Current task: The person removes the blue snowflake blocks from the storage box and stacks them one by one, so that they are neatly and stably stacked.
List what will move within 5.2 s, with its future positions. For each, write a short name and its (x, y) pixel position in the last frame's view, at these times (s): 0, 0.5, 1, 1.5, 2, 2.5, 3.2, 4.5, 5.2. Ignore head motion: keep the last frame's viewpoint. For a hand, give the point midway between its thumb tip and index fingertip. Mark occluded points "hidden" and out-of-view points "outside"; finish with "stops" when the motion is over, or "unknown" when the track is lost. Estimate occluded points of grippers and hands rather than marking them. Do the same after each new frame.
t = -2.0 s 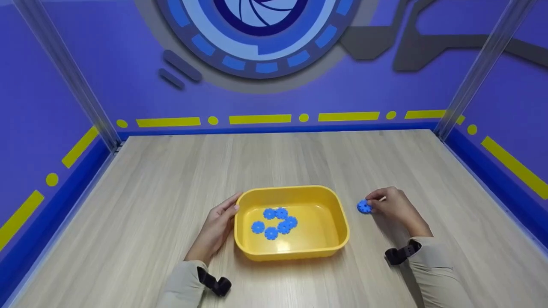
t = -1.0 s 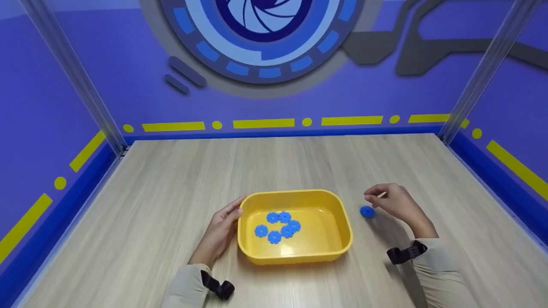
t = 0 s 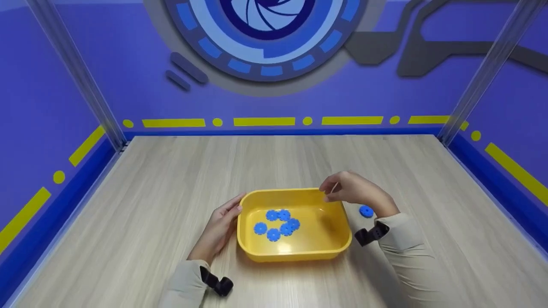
blue snowflake block: (287, 229) (287, 229) (287, 229) (287, 231) (289, 230) (290, 224) (303, 209) (354, 199) (365, 205)
right hand: (326, 199) (303, 211) (291, 225) (291, 233) (292, 229) (295, 223) (307, 208) (360, 199) (372, 204)

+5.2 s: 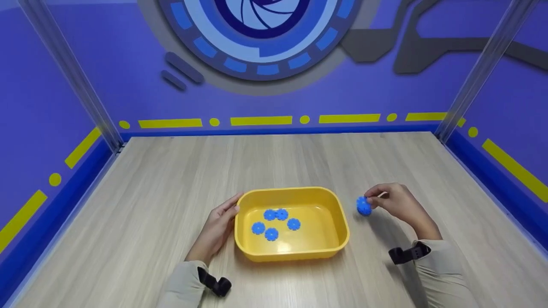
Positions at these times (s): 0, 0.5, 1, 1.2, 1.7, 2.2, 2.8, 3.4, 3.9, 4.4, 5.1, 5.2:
right hand: (370, 202) (372, 205) (371, 206) (371, 207) (371, 203) (359, 193) (330, 198) (307, 211) (298, 222) stops

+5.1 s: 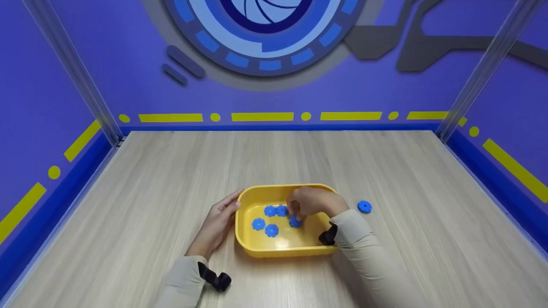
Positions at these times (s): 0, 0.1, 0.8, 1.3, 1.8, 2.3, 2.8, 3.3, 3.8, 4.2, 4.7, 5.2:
blue snowflake block: (295, 222) (296, 221) (303, 211) (313, 203) (324, 197) (341, 195) (355, 197) (362, 201) (365, 203) stops
right hand: (298, 220) (299, 220) (309, 210) (318, 202) (329, 196) (346, 195) (360, 198) (368, 201) (371, 203) (372, 204) (371, 204) (366, 196)

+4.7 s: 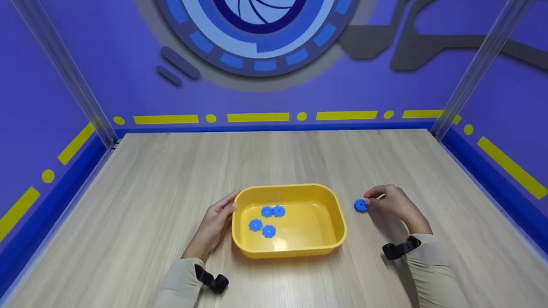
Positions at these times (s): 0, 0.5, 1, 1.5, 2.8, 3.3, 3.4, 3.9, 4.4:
blue snowflake block: (278, 211) (278, 211) (278, 211) (278, 211) (278, 213) (279, 219) (280, 219) (283, 218) (293, 212)
right hand: (367, 203) (363, 195) (341, 188) (315, 194) (283, 217) (284, 221) (284, 221) (286, 218) (295, 210)

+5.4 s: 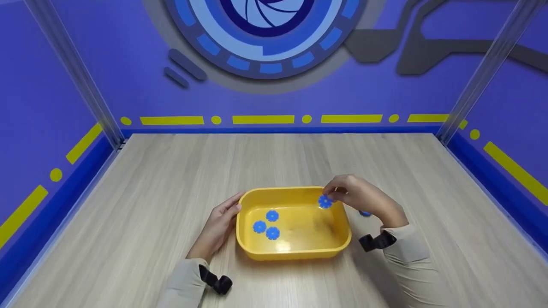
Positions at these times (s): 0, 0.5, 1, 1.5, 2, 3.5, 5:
blue snowflake block: (325, 201) (342, 198) (357, 202) (364, 204) (366, 206) stops
right hand: (330, 199) (348, 198) (361, 200) (370, 203) (372, 205) (357, 193) (289, 212)

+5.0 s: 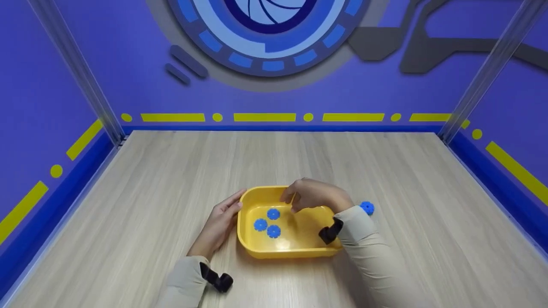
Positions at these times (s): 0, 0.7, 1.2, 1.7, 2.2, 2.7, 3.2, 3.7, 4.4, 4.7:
blue snowflake block: (273, 214) (273, 214) (279, 221) (284, 222) (289, 221) (297, 219) (308, 208) (324, 199) (350, 197) (358, 200)
right hand: (291, 211) (278, 220) (283, 224) (287, 225) (294, 220) (303, 216) (313, 207) (329, 198) (357, 198) (365, 200)

